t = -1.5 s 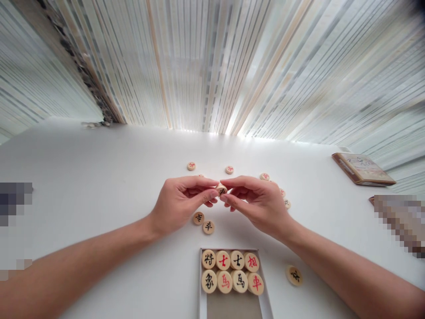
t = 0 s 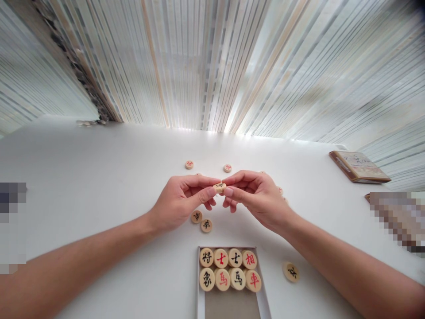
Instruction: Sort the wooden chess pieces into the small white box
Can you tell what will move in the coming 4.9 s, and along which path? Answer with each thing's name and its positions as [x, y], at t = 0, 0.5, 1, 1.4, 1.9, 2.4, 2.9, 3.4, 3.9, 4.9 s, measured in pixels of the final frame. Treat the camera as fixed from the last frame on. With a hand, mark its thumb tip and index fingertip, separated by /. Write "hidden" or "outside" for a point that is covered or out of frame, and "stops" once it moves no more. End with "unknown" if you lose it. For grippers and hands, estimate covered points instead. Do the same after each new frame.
round wooden chess piece with black character: [220, 188] [220, 189] [220, 187] [222, 191] [221, 195] [219, 188] [222, 195] stops
left hand: [222, 192]/[229, 185] [222, 190]/[225, 189] [219, 196]/[222, 188] [216, 195]/[222, 193] [214, 198]/[219, 196] [216, 195]/[220, 186] [221, 202]/[229, 189] [221, 204]/[232, 192] [221, 202]/[229, 190] [220, 205]/[233, 190]
right hand: [222, 197]/[222, 188] [220, 196]/[221, 190] [223, 189]/[216, 186] [216, 203]/[213, 189] [214, 209]/[212, 191] [220, 195]/[212, 188] [213, 203]/[215, 196] [218, 194]/[217, 202] [215, 210]/[218, 200] [215, 207]/[218, 203]

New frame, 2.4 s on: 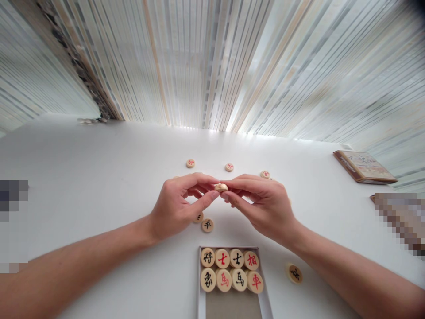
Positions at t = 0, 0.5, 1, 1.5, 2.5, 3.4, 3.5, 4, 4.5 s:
round wooden chess piece with black character: [220, 188] [224, 195] [224, 197] [225, 194] [223, 196] [225, 198] [226, 193] [226, 199] [224, 205]
left hand: [218, 195]/[222, 186] [222, 202]/[232, 189] [223, 203]/[234, 192] [222, 201]/[231, 189] [222, 205]/[235, 189] [220, 203]/[220, 201] [216, 195]/[216, 197] [203, 177]/[204, 182] [204, 176]/[204, 182]
right hand: [222, 195]/[214, 187] [215, 203]/[216, 196] [219, 194]/[219, 202] [217, 210]/[220, 200] [217, 207]/[219, 203] [221, 213]/[218, 194] [223, 209]/[220, 190] [227, 205]/[225, 201] [224, 210]/[221, 207]

